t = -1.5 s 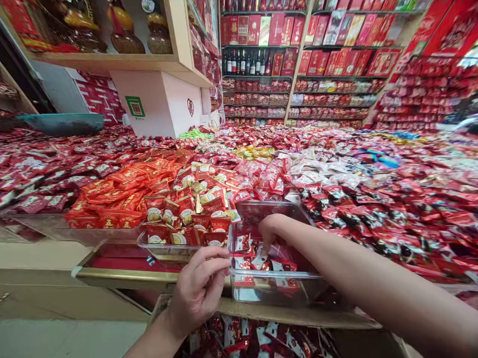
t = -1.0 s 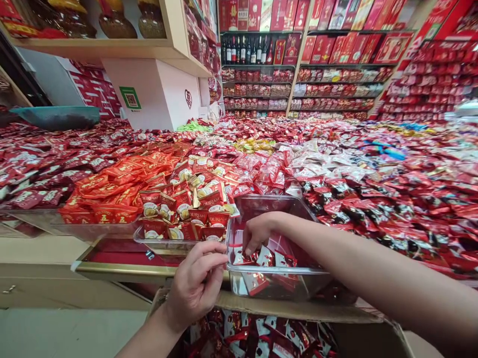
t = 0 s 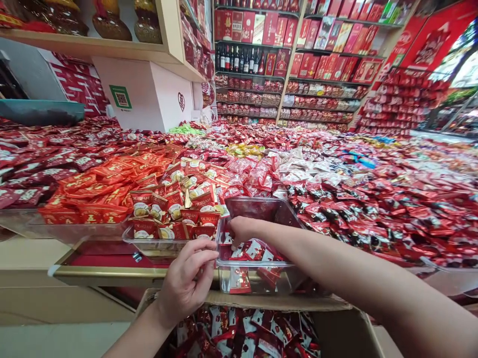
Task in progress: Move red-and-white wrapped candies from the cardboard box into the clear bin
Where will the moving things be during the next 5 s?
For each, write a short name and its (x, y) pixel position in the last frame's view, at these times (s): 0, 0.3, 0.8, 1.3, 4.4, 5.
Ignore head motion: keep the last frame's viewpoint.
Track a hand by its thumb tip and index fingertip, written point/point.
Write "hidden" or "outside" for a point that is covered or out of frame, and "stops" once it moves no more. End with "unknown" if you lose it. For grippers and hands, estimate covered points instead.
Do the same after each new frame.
red-and-white wrapped candy: (254, 251) (256, 253) (250, 246) hidden (242, 244) (242, 244)
right hand: (234, 253)/(234, 239) (249, 258)/(251, 245) (250, 261)/(251, 247) unknown

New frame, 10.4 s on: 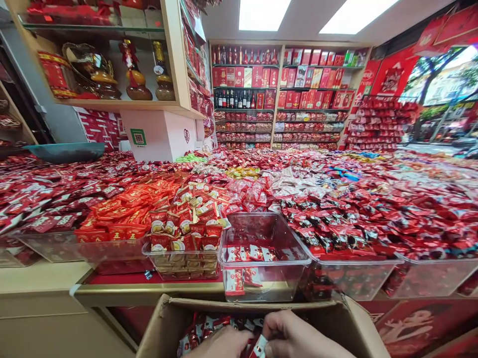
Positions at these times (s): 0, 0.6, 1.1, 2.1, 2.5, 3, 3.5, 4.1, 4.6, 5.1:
red-and-white wrapped candy: (259, 348) (272, 290) (261, 301) (253, 281) (252, 276) stops
red-and-white wrapped candy: hidden (243, 320) (239, 334) (230, 317) (233, 328) (245, 277) (245, 229) (266, 271) hidden hidden
red-and-white wrapped candy: hidden hidden hidden hidden hidden (231, 316) (219, 288) (229, 269) stops
left hand: outside/(254, 357) (250, 304)/(259, 313) (253, 304)/(256, 315) (244, 309)/(245, 310) (241, 304)/(246, 304) (246, 269)/(248, 245) (235, 246)/(236, 224) (234, 232)/(240, 232) stops
right hand: (271, 356)/(265, 350) (272, 302)/(271, 299) (261, 311)/(262, 310) unknown

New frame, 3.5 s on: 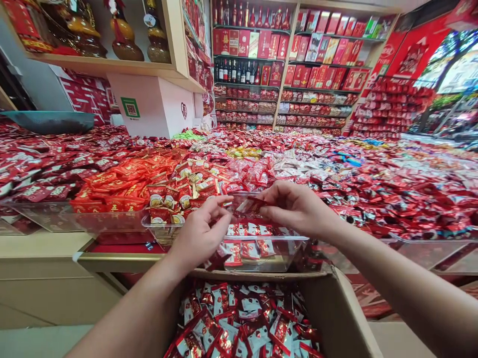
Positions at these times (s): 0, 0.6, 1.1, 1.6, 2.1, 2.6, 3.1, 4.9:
red-and-white wrapped candy: (247, 203) (263, 245) hidden hidden hidden hidden hidden hidden
red-and-white wrapped candy: (218, 258) (228, 242) (230, 241) stops
left hand: (235, 220)/(236, 200) (234, 207)/(240, 208) (235, 207)/(243, 208) stops
right hand: (259, 214)/(266, 212) (272, 225)/(268, 225) (270, 236)/(266, 242) (270, 243)/(265, 243) (271, 250)/(262, 243) (274, 250)/(273, 246) (261, 251)/(253, 249) (257, 245)/(256, 234)

